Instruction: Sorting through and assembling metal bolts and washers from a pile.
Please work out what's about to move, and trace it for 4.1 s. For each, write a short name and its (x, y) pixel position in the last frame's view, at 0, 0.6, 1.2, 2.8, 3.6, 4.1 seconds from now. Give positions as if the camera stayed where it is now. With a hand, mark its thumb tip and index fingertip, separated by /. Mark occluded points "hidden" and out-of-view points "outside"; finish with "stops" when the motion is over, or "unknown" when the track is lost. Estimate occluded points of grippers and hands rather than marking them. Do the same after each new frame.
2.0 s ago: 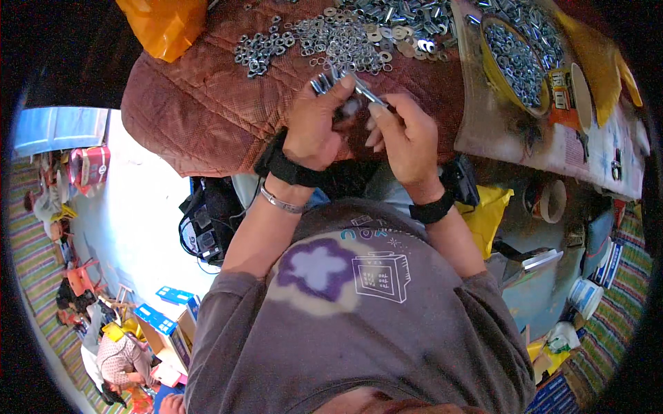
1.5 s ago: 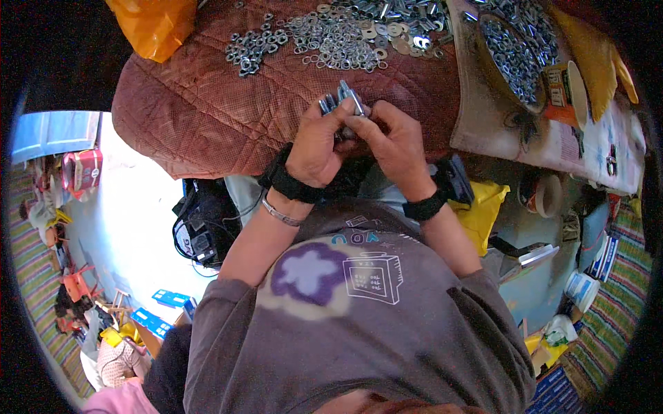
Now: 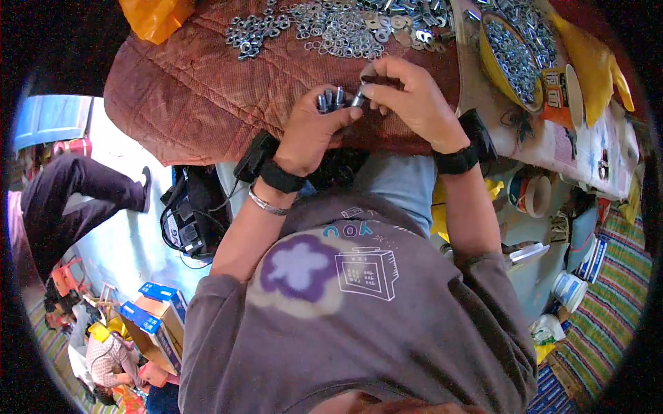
bunch of silver bolts: (330, 99) (321, 106) (303, 110) (262, 112) (269, 113) (281, 121)
long silver bolt: (359, 96) (349, 100) (329, 105) (280, 99) (290, 104) (299, 114)
small silver washer: hidden (389, 53) (334, 94) hidden hidden hidden
silver hex nut: hidden hidden hidden (286, 60) (290, 94) (300, 110)
left hand: (359, 108)/(348, 102) (348, 116)/(339, 107) (332, 123)/(322, 111) (286, 112)/(278, 110) (292, 116)/(282, 113) (302, 125)/(289, 119)
right hand: (368, 91)/(365, 85) (386, 60)/(392, 49) (335, 102)/(337, 96) (295, 63)/(294, 53) (289, 92)/(295, 89) (297, 102)/(308, 97)

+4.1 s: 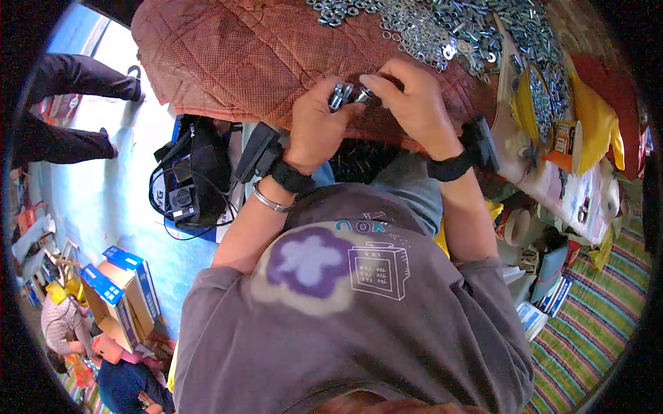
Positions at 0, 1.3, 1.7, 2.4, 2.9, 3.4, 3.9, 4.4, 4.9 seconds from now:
bunch of silver bolts: (340, 96) (350, 113) (354, 118) (359, 113) (358, 116) (357, 111) (348, 98) (339, 83) (334, 80)
long silver bolt: (363, 95) (377, 138) hidden hidden hidden hidden hidden hidden hidden
silver hex nut: (367, 92) (379, 138) hidden hidden hidden hidden hidden hidden hidden
flat silver washer: hidden hidden (445, 56) (412, 96) (385, 114) (375, 114) (366, 96) (357, 81) (351, 77)
silver spring washer: hidden hidden hidden hidden hidden hidden hidden (386, 39) (373, 50)
left hand: (360, 106)/(348, 97) (365, 123)/(358, 119) (371, 126)/(369, 122) (376, 123)/(375, 116) (378, 131)/(379, 123) (378, 122)/(379, 114) (367, 106)/(365, 98) (357, 90)/(354, 86) (353, 87)/(352, 83)
right hand: (369, 84)/(375, 83) (437, 88)/(441, 77) (448, 65)/(450, 51) (422, 94)/(424, 90) (393, 128)/(394, 122) (389, 106)/(390, 99) (382, 86)/(381, 83) (387, 42)/(394, 37) (379, 52)/(382, 47)

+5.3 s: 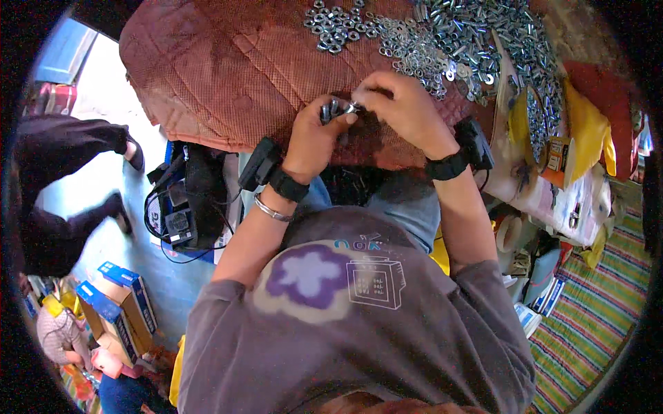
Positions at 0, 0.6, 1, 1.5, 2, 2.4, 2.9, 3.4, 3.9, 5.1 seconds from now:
bunch of silver bolts: (333, 110) (333, 112) (334, 111) (337, 123) (344, 127) (329, 119) (343, 137) (349, 139) (364, 140) (352, 128)
flat silver washer: (351, 109) (353, 109) (352, 107) (358, 120) (362, 128) (352, 112) (372, 163) hidden hidden hidden
silver hex nut: hidden (359, 53) (364, 95) (367, 113) (369, 127) (357, 110) (377, 164) hidden hidden hidden
flat silver washer: hidden hidden hidden hidden hidden hidden hidden (452, 91) (396, 124) (366, 125)
left hand: (352, 117)/(351, 112) (355, 117)/(350, 111) (354, 118)/(352, 111) (356, 133)/(349, 120) (362, 137)/(357, 125) (352, 129)/(346, 120) (359, 144)/(356, 135) (367, 148)/(369, 144) (378, 150)/(379, 143) (368, 136)/(365, 127)
right hand: (361, 98)/(361, 94) (359, 57)/(362, 44) (368, 95)/(370, 95) (371, 109)/(381, 111) (372, 120)/(380, 122) (382, 161)/(378, 125) (421, 124)/(423, 111) (451, 101)/(460, 93) (400, 134)/(403, 123) (376, 121)/(378, 120)

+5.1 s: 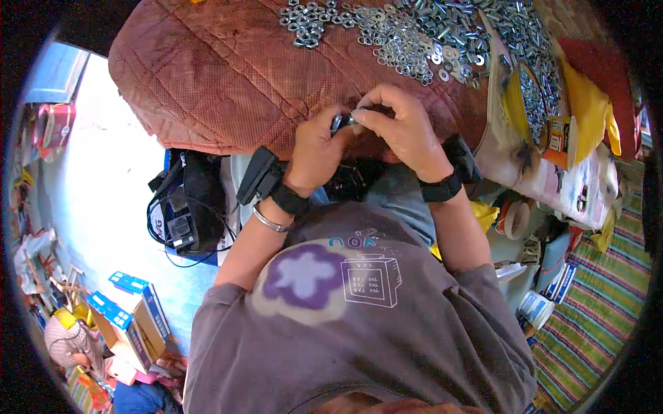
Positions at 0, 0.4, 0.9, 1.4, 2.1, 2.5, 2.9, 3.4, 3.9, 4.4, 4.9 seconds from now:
bunch of silver bolts: (339, 122) (325, 108) (324, 108) (325, 107) (324, 108) (324, 107) (328, 109) (327, 95) (322, 98) (324, 97) (329, 100)
flat silver washer: (352, 118) (337, 104) (338, 102) (338, 104) (338, 104) (338, 104) (342, 106) (340, 90) (336, 90) (339, 92) (342, 98)
silver spring washer: hidden hidden hidden hidden (361, 44) (356, 70) (349, 93) hidden hidden hidden hidden
left hand: (355, 128)/(352, 120) (343, 114)/(339, 108) (341, 111)/(341, 108) (342, 112)/(342, 108) (342, 112)/(341, 109) (342, 113)/(340, 109) (347, 116)/(339, 109) (348, 100)/(345, 94) (341, 101)/(341, 98) (341, 100)/(339, 97) (346, 105)/(343, 101)
right hand: (360, 113)/(363, 111) (376, 49)/(378, 39) (368, 54)/(376, 45) (360, 44)/(367, 36) (371, 44)/(374, 36) (363, 70)/(363, 60) (351, 98)/(355, 96) (359, 90)/(357, 88) (358, 85)/(348, 69) (384, 52)/(385, 43) (336, 56)/(336, 44)

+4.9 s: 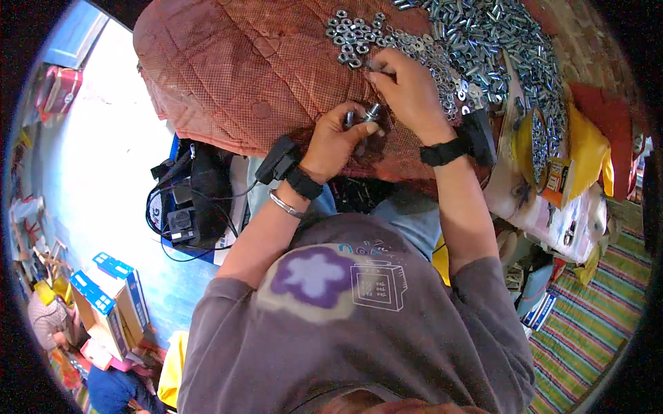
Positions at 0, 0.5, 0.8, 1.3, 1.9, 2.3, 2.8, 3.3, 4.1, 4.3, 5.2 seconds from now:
bunch of silver bolts: (357, 117) (355, 116) (357, 121) (365, 149) (369, 155) (357, 153) (359, 149) (366, 147) (358, 133) (327, 134) (360, 163)
flat silver washer: (371, 117) (370, 115) (374, 121) (380, 151) hidden hidden hidden hidden hidden hidden hidden
silver hex nut: (369, 68) (386, 79) (381, 111) (387, 151) (389, 148) (378, 151) hidden hidden (368, 134) (341, 134) (382, 164)
left hand: (374, 125)/(371, 121) (372, 125)/(370, 122) (375, 131)/(373, 125) (378, 158)/(374, 148) (379, 166)/(372, 158) (368, 166)/(361, 153) (367, 161)/(362, 147) (361, 153)/(362, 143) (371, 151)/(368, 132) (340, 150)/(339, 143) (372, 168)/(364, 159)
right hand: (372, 76)/(374, 63) (388, 87)/(389, 78) (389, 115)/(383, 104) (394, 149)/(398, 136) (399, 151)/(403, 141) (384, 144)/(383, 142) (379, 147)/(378, 143) (381, 147)/(382, 146) (413, 173)/(396, 132) (387, 187)/(373, 144) (385, 164)/(389, 149)

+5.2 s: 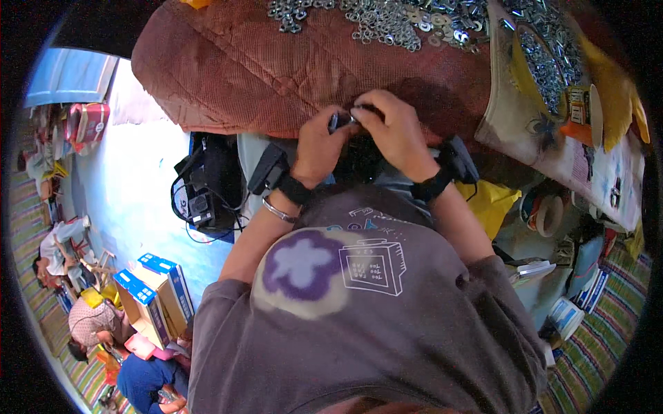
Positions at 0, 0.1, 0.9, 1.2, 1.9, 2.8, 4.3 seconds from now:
bunch of silver bolts: (338, 121) (337, 123) (345, 120) (344, 111) (357, 120) (344, 92) (335, 94)
flat silver washer: hidden hidden (433, 41) (428, 50) (359, 118) (343, 94) (334, 97)
left hand: (351, 124)/(343, 117) (351, 125)/(343, 119) (353, 119)/(363, 124) (360, 117)/(367, 116) (369, 125)/(368, 109) (347, 104)/(344, 98) (335, 110)/(328, 101)
right hand: (357, 115)/(360, 99) (359, 116)/(366, 101) (433, 47)/(437, 36) (424, 58)/(431, 48) (362, 114)/(365, 109) (368, 57)/(375, 51) (340, 89)/(342, 84)

